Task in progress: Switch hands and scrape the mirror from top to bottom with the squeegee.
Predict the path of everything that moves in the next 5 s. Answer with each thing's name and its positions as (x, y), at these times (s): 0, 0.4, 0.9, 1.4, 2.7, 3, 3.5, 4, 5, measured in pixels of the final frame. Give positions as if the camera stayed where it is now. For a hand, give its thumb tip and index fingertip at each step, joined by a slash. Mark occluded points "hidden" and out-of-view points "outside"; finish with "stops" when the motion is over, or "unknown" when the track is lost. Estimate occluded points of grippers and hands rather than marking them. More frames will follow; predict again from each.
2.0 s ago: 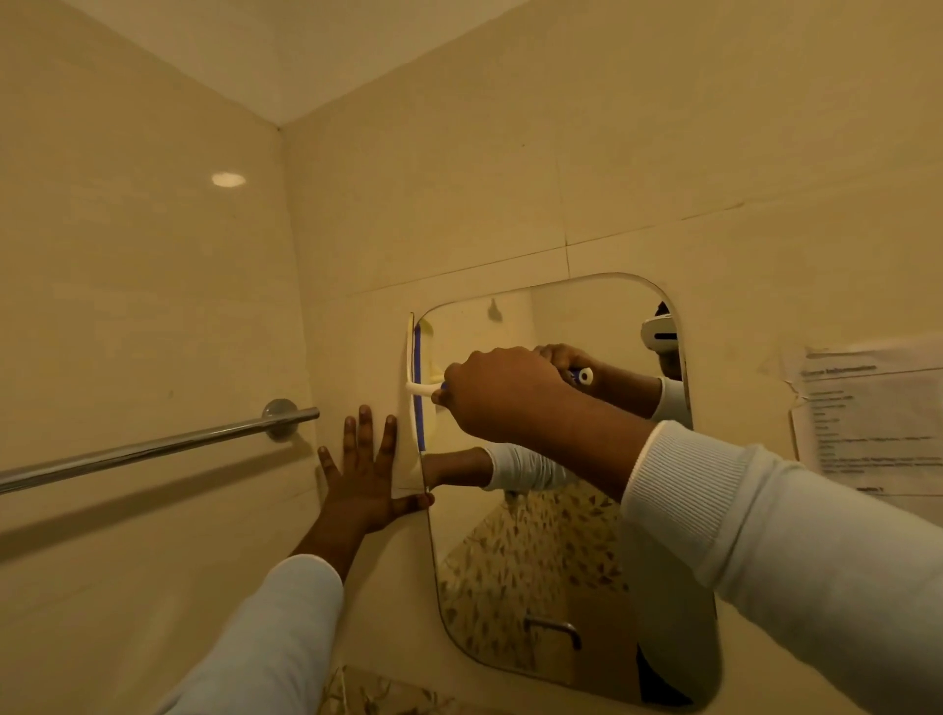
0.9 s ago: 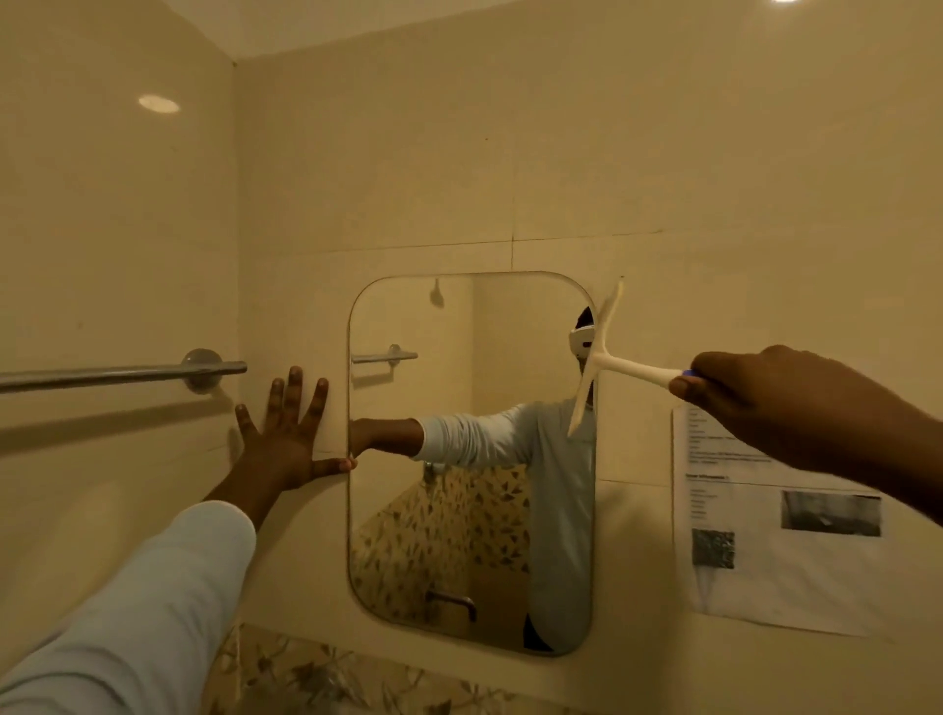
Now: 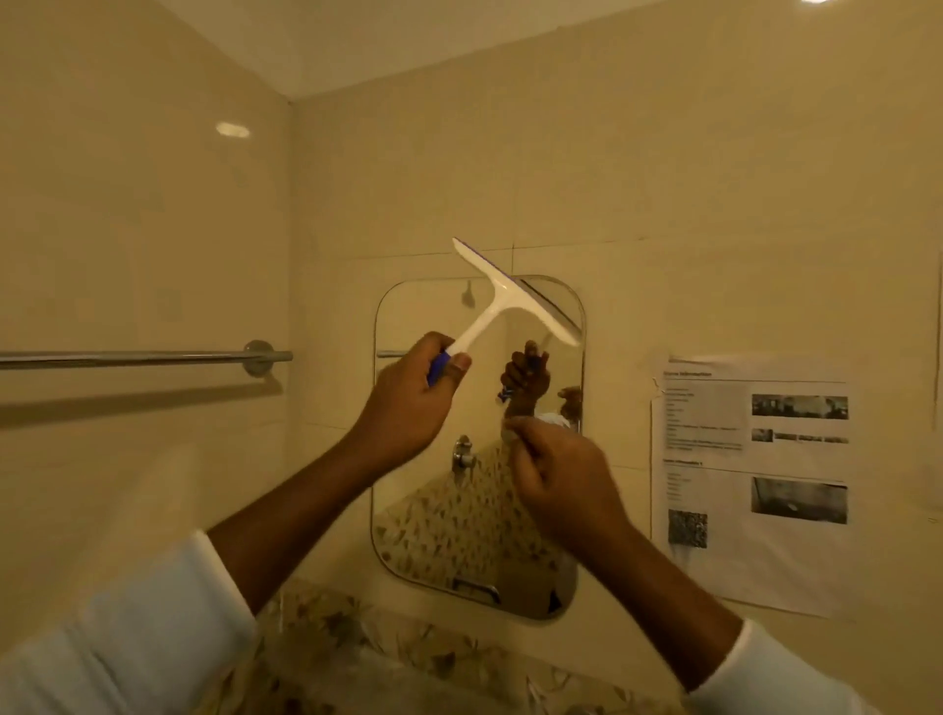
white squeegee with blue grip: (476, 329) (491, 311) (521, 333) (517, 341) (360, 341) (453, 353) (495, 376) (405, 381) (317, 389)
left hand: (467, 356)/(462, 363) (481, 327)/(447, 321) (511, 336)/(480, 333) (507, 350)/(477, 342) (351, 347)/(326, 348) (438, 362)/(419, 360) (477, 383)/(471, 369) (388, 389)/(375, 388) (297, 396)/(279, 399)
right hand: (511, 434)/(502, 420) (652, 288)/(662, 256) (620, 291)/(656, 229) (614, 296)/(641, 235) stops

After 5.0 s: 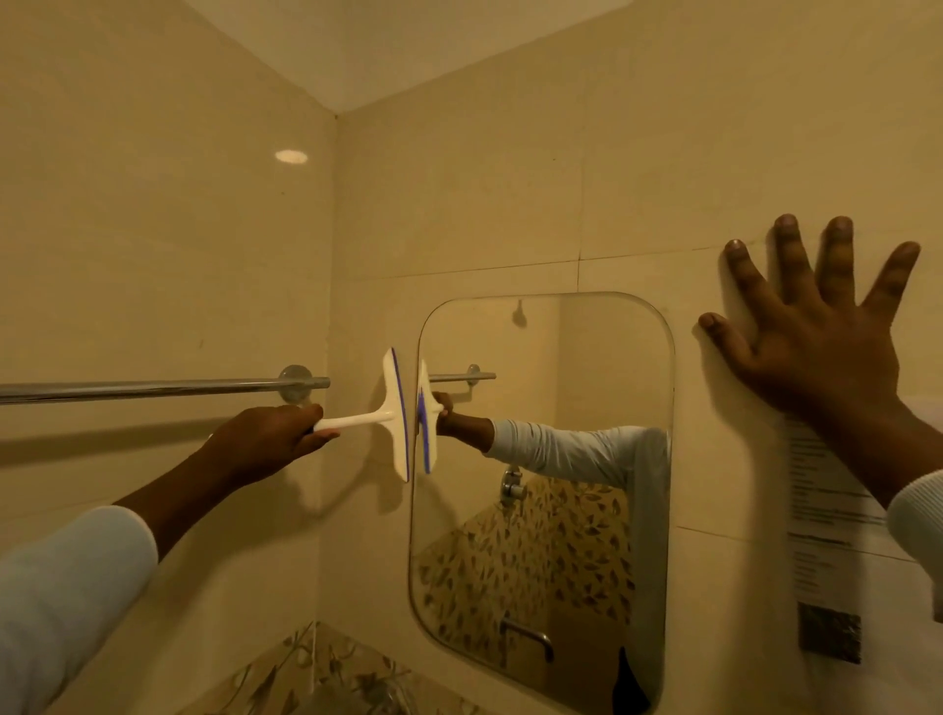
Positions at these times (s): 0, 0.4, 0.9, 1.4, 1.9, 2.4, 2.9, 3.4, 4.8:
white squeegee with blue grip: (352, 422) (472, 369) (515, 356) (432, 358) (385, 365) (434, 385) (576, 433) (523, 441) (515, 492)
left hand: (330, 430)/(311, 432) (450, 377)/(430, 374) (493, 365)/(469, 358) (416, 365)/(394, 369) (368, 374)/(344, 381) (420, 396)/(398, 401) (565, 451)/(544, 429) (505, 456)/(484, 439) (498, 506)/(470, 506)

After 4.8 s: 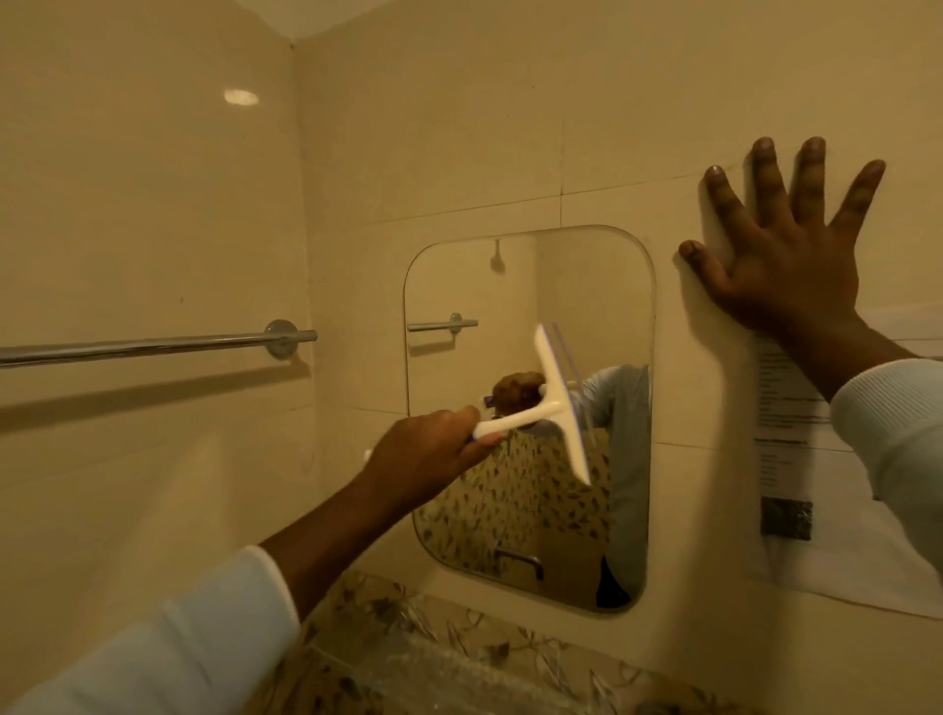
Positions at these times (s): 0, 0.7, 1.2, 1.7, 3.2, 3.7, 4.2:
white squeegee with blue grip: (510, 423) (545, 443) (480, 459) (404, 465) (589, 446) (509, 484) (382, 505)
left hand: (495, 436)/(467, 439) (531, 455)/(503, 443) (464, 471)/(438, 462) (391, 476)/(365, 481) (576, 458)/(544, 461) (492, 498)/(466, 494) (374, 514)/(346, 524)
right hand: (691, 243)/(729, 163) (690, 243)/(728, 163) (690, 244)/(728, 165) (661, 277)/(697, 181) (648, 300)/(683, 196) stops

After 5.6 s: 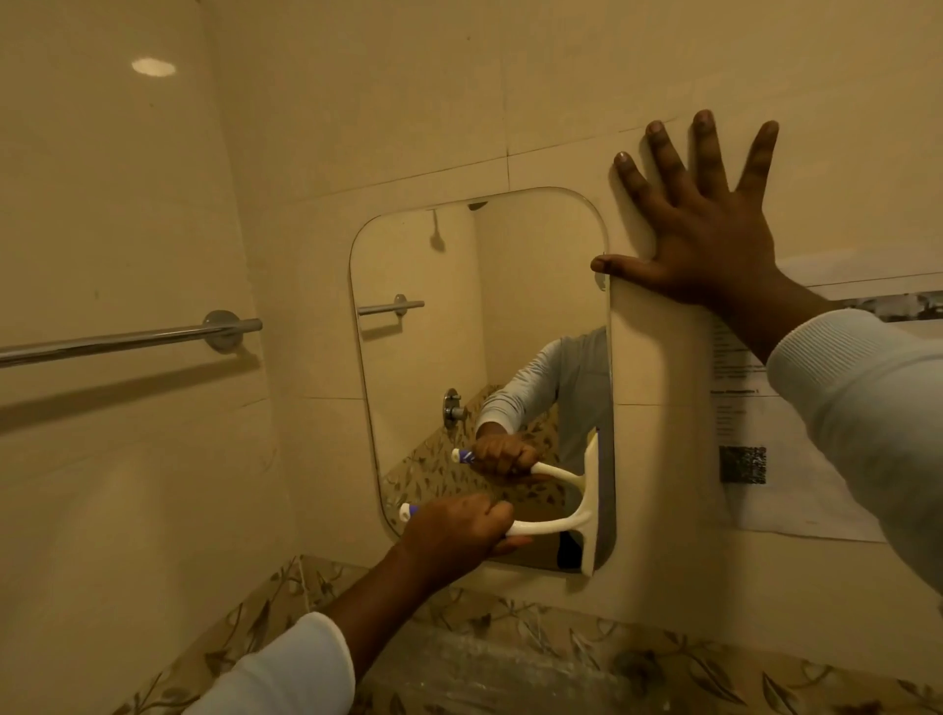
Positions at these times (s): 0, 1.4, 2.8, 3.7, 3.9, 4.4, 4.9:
white squeegee with blue grip: (541, 528) (298, 451) (383, 458) (390, 506) (409, 360) (449, 288) (468, 423)
left hand: (521, 531)/(490, 523) (286, 479)/(287, 488) (389, 483)/(395, 501) (396, 538)/(409, 562) (419, 392)/(438, 417) (458, 309)/(466, 335) (477, 450)/(490, 456)

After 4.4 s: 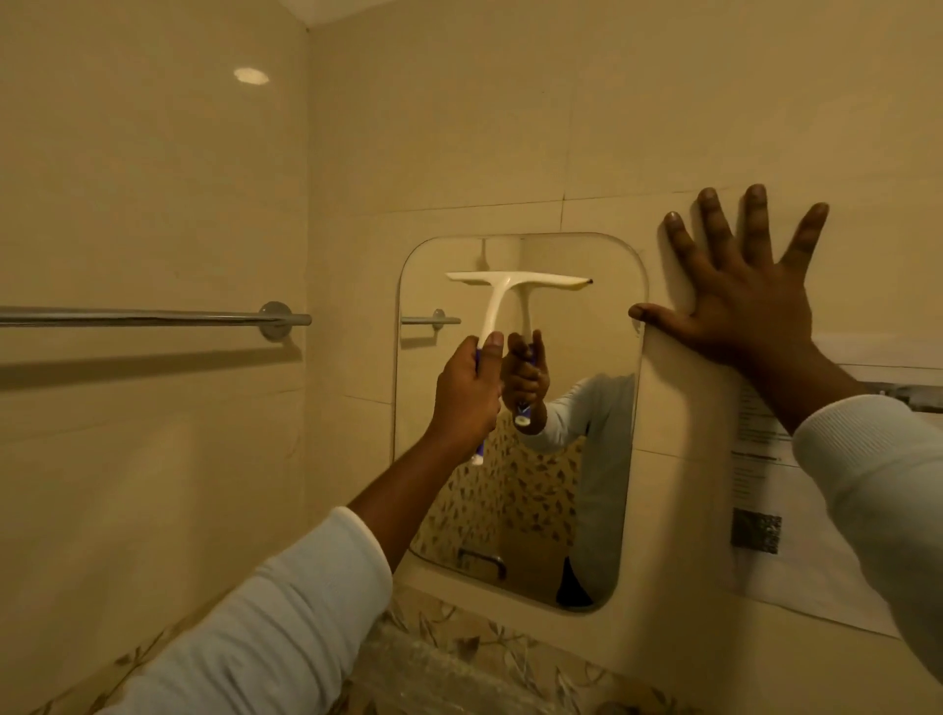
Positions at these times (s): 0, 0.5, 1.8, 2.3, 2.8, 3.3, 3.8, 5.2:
white squeegee with blue grip: (491, 314) (488, 444) (480, 612) (509, 301) (554, 316) (545, 438) (528, 552) (496, 481)
left hand: (496, 334)/(500, 360) (494, 470)/(504, 479) (484, 647)/(489, 669) (522, 320)/(531, 344) (564, 340)/(568, 365) (556, 471)/(562, 483) (538, 584)/(539, 601) (491, 513)/(515, 540)
right hand: (641, 310)/(682, 212) (640, 309)/(682, 212) (639, 311)/(679, 214) (646, 300)/(683, 213) (688, 280)/(698, 211) (661, 281)/(692, 211) (654, 288)/(693, 209) (674, 278)/(711, 212)

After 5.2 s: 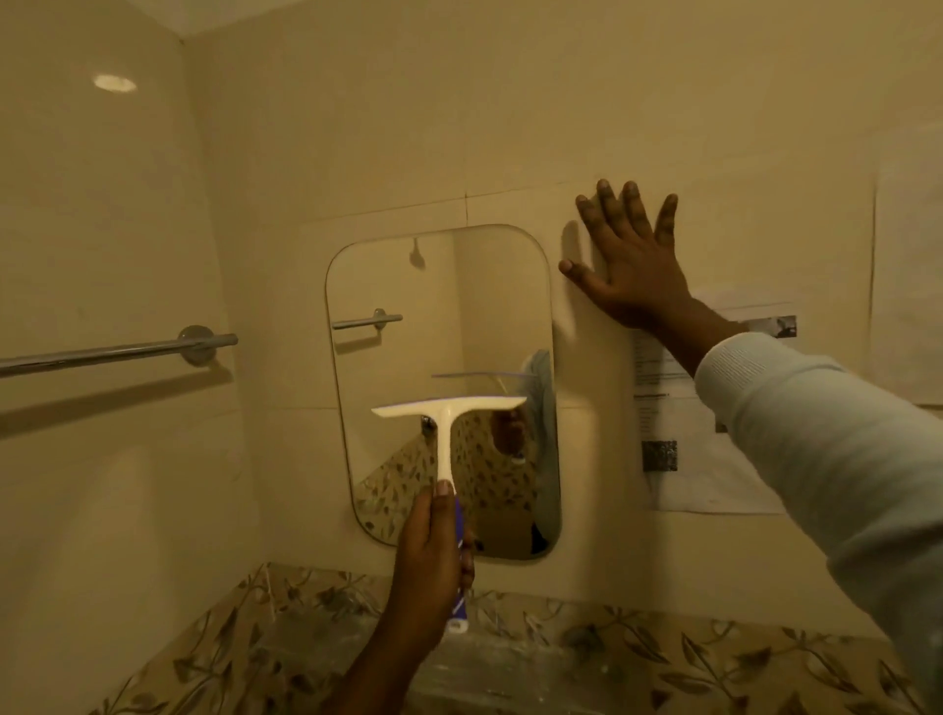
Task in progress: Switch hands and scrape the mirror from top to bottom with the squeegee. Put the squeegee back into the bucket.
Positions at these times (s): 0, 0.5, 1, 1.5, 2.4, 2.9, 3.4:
white squeegee with blue grip: (443, 456) (469, 457) (496, 526) (758, 690) outside outside outside
left hand: (443, 484)/(468, 502) (470, 475)/(499, 475) (484, 503)/(500, 504) (738, 654)/(754, 659) outside outside outside
right hand: (567, 257)/(588, 198) (502, 536)/(488, 544) (516, 641)/(501, 633) outside outside outside outside

